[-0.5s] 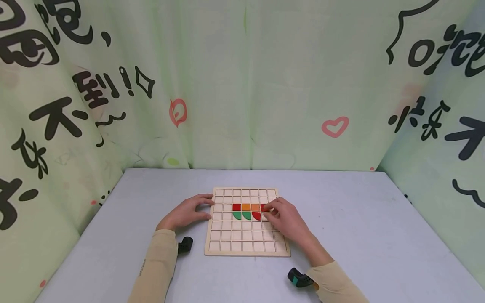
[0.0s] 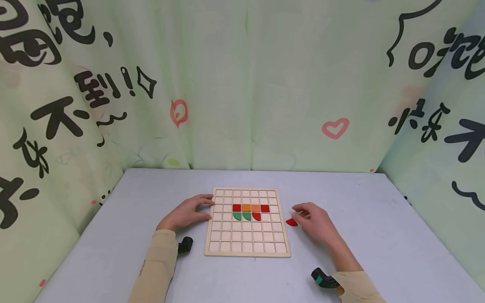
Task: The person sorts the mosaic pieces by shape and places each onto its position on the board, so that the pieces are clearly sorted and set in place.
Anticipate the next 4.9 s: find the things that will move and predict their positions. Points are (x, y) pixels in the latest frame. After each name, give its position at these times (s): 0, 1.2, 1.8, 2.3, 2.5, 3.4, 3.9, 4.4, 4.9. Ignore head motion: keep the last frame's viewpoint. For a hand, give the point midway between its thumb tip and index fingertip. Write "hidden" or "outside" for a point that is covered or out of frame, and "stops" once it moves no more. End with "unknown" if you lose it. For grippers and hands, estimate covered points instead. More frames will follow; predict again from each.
red quarter-circle mosaic piece: (292, 222) (291, 222) (293, 216) (299, 214) (299, 212) (290, 217) (289, 219) (283, 216) (270, 221)
right hand: (298, 211) (296, 219) (300, 211) (305, 210) (303, 211) (297, 216) (296, 217) (288, 215) (276, 221)

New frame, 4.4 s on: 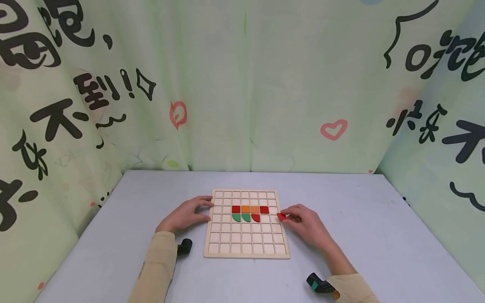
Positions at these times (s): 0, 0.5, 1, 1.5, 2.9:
red quarter-circle mosaic piece: (282, 217) (269, 222) (265, 218) (265, 218) hidden
right hand: (288, 216) (275, 222) (272, 218) (271, 217) unknown

